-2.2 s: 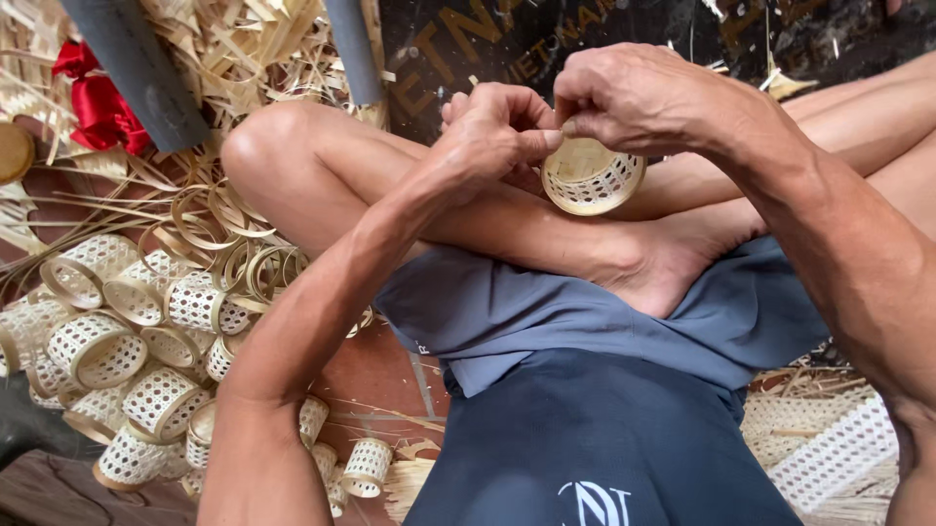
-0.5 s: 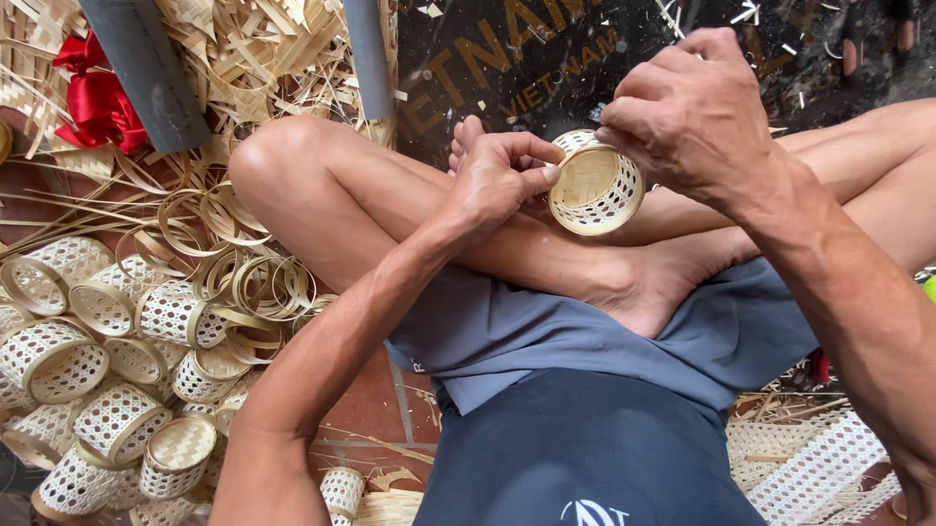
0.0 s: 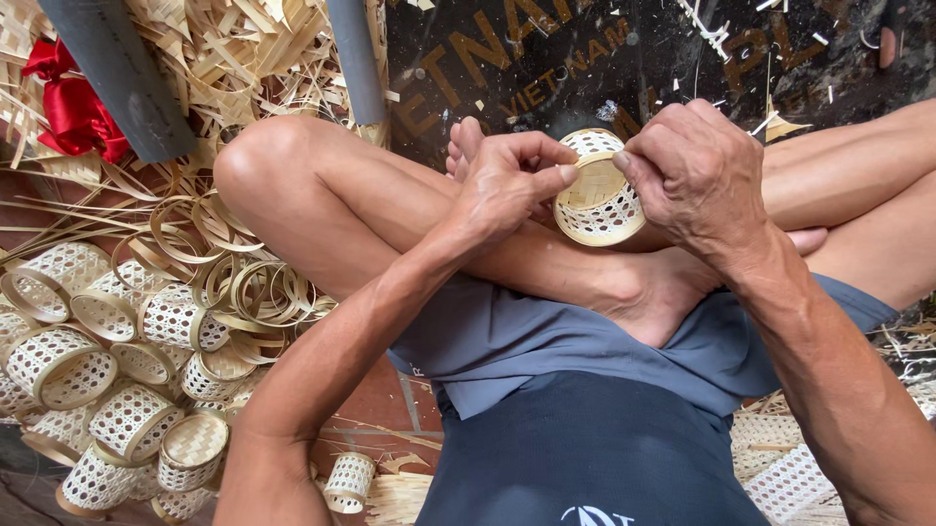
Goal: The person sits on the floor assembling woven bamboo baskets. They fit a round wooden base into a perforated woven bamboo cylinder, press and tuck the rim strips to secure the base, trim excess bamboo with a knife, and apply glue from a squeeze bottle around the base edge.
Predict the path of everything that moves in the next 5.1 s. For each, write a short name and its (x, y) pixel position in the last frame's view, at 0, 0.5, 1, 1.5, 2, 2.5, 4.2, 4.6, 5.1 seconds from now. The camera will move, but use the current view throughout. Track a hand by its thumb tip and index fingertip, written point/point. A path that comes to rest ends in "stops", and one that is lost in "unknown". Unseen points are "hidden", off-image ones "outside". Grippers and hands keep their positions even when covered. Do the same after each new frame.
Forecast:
woven bamboo cylinder basket: (597, 188) (597, 191) (602, 194) (604, 190) (607, 189) (607, 189) (614, 183) stops
knife with red-brown handle: hidden hidden hidden hidden hidden hidden outside (657, 218) (657, 199)
left hand: (574, 167)/(575, 159) (587, 161)/(584, 151) (585, 162)/(591, 149) (581, 160)/(581, 153) (585, 164)/(578, 155) (588, 173)/(583, 160) (599, 148)/(593, 135) (598, 148)/(592, 138) (580, 164)/(584, 143)
right hand: (620, 156)/(642, 163) (615, 159)/(635, 160) (655, 164)/(631, 152) (667, 57)/(672, 38) (600, 164)/(612, 162) (607, 170)/(616, 170) (876, 208)/outside (670, 259)/(694, 212) (660, 251)/(677, 198)

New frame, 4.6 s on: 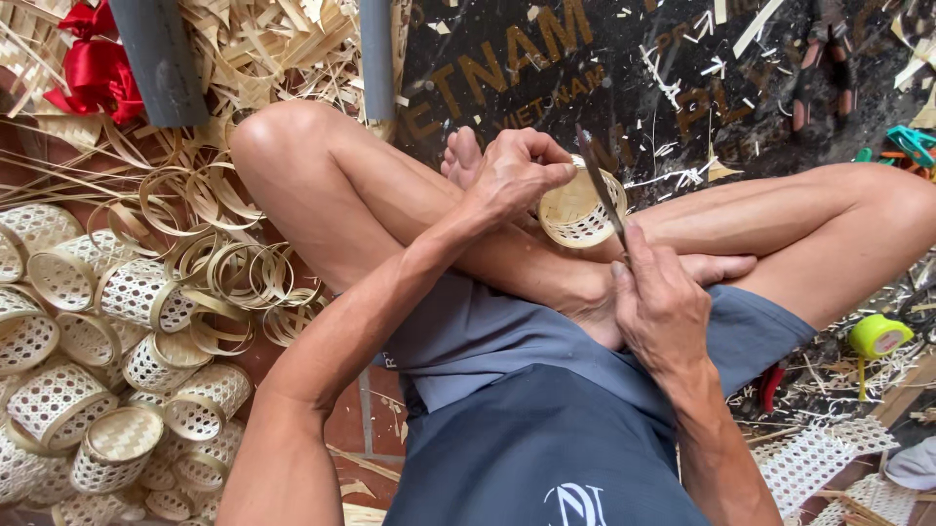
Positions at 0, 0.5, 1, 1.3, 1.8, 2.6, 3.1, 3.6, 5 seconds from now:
knife with red-brown handle: (616, 219) (616, 210) (594, 218) (594, 220) (623, 200) (726, 102) stops
left hand: (571, 168)/(565, 163) (554, 182)/(559, 167) (548, 178)/(547, 173) (546, 178)/(548, 171) (549, 181)/(554, 168) (562, 185)/(566, 150) (567, 185)/(567, 151) (546, 184)/(552, 164) (590, 174)/(566, 173)
right hand: (625, 260)/(645, 215) (617, 258)/(632, 210) (606, 250)/(617, 206) (606, 248)/(612, 203) (628, 246)/(639, 203) (596, 174)/(616, 174) (608, 175)/(616, 159) (629, 196)/(635, 175) (609, 202)/(616, 172)

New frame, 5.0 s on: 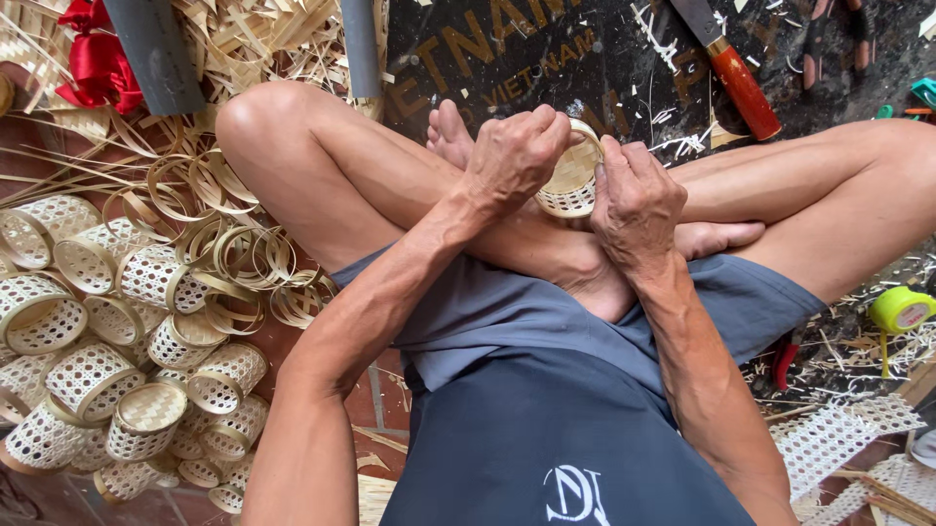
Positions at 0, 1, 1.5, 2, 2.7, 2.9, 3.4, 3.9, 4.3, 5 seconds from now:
woven bamboo cylinder basket: (572, 171) (586, 161) (589, 161) (591, 161) (607, 170) (620, 209) (569, 250) (563, 270) (565, 265) (552, 271)
left hand: (579, 139)/(554, 140) (550, 147)/(550, 106) (553, 175)/(562, 129) (557, 167)/(561, 114) (566, 244)/(587, 202) (585, 291)/(606, 267) (568, 275)/(597, 228) (545, 326)/(596, 224) (542, 320)/(596, 219) (550, 317)/(582, 224)
right hand: (600, 169)/(605, 136) (652, 149)/(647, 136) (624, 176)/(636, 140) (638, 156)/(641, 135) (664, 215)/(676, 193) (683, 260)/(687, 236) (623, 294)/(628, 281) (538, 339)/(536, 293) (532, 329)/(537, 303) (522, 299)/(519, 272)

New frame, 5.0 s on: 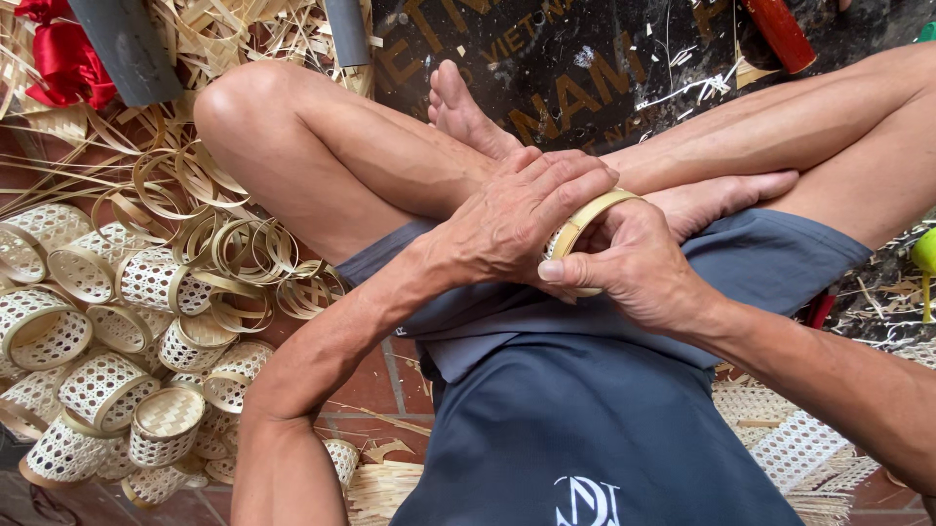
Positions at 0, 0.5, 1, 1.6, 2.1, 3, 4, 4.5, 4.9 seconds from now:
woven bamboo cylinder basket: (578, 234) (565, 253) (574, 287) (585, 302) (592, 299) (583, 291) (599, 233) (617, 210) (577, 122)
left hand: (576, 285)/(610, 177) (574, 285)/(560, 216) (585, 319)/(590, 245) (595, 336)/(607, 253) (592, 350)/(610, 258) (578, 342)/(611, 243) (608, 319)/(563, 164) (571, 215)/(594, 145) (568, 84)/(563, 72)
right hand: (546, 267)/(540, 238) (560, 264)/(555, 249) (558, 301)/(547, 276) (566, 329)/(554, 304) (563, 338)/(558, 315) (564, 318)/(558, 306) (665, 216)/(655, 206) (700, 179)/(698, 129) (616, 117)/(627, 79)

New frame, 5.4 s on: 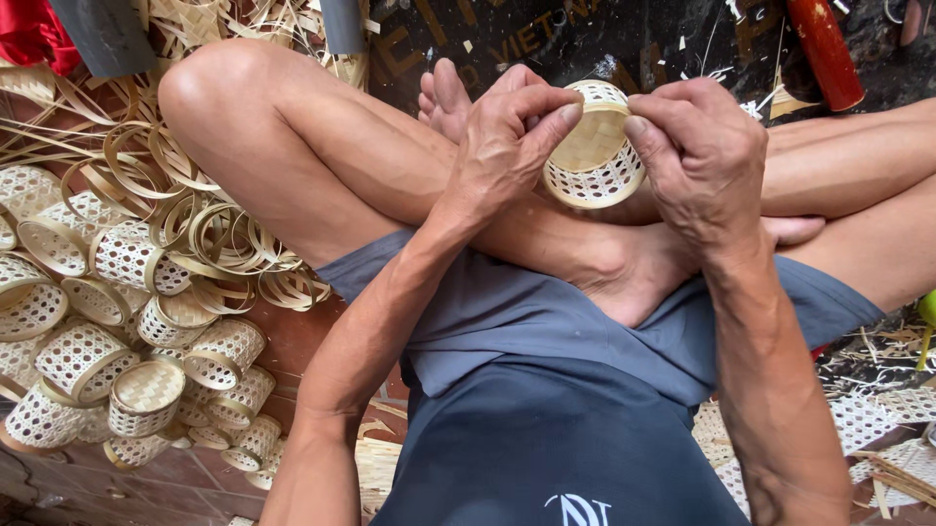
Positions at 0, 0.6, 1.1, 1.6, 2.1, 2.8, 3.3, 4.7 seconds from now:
woven bamboo cylinder basket: (592, 145) (602, 142) (602, 146) (599, 150) (624, 121) (628, 120) (646, 135) (657, 232)
left hand: (579, 112)/(579, 95) (604, 104)/(593, 99) (599, 104)/(593, 96) (579, 132)/(595, 96) (562, 134)/(566, 118) (574, 124)/(580, 85) (583, 189)/(570, 79) (582, 278)/(587, 256)
right hand: (636, 126)/(638, 112) (631, 107)/(623, 97) (643, 103)/(634, 95) (620, 120)/(646, 125) (694, 136)/(699, 115) (670, 151)/(685, 107) (719, 154)/(722, 113) (750, 209)/(754, 173)

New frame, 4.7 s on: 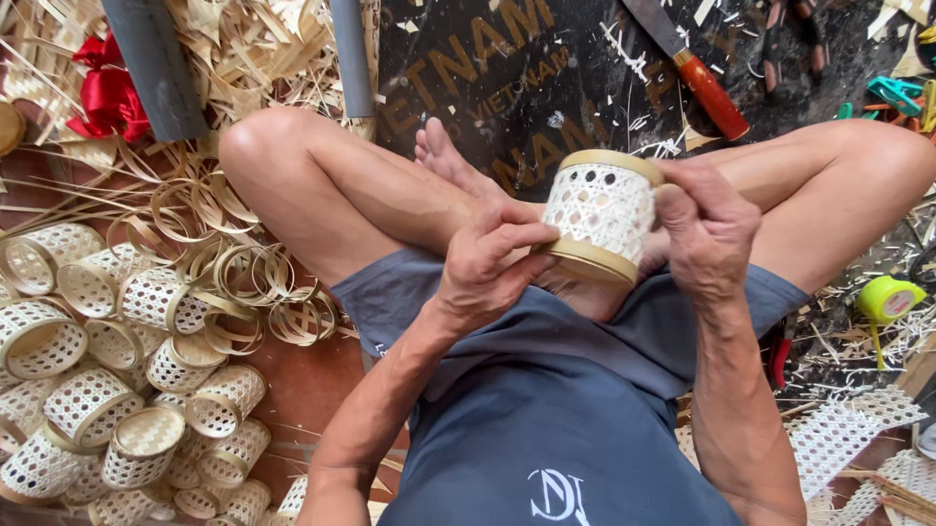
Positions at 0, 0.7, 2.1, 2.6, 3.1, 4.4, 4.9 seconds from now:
woven bamboo cylinder basket: (600, 215) (589, 232) (568, 213) (589, 228) (571, 137) (579, 144) (579, 144)
neon yellow tape measure: (889, 298) (889, 298) (889, 298) (889, 298) (889, 298) (697, 322) (740, 248)
left hand: (550, 257)/(549, 232) (571, 288)/(569, 267) (514, 223)/(547, 165) (591, 260)/(562, 167) (520, 141)/(524, 126) (677, 277)/(692, 265) (550, 162)/(550, 137)
right hand: (660, 192)/(661, 171) (613, 290)/(625, 272) (626, 228)/(645, 221) (654, 228)/(657, 208) (636, 131)/(628, 129) (718, 328)/(732, 282) (740, 258)/(742, 226)

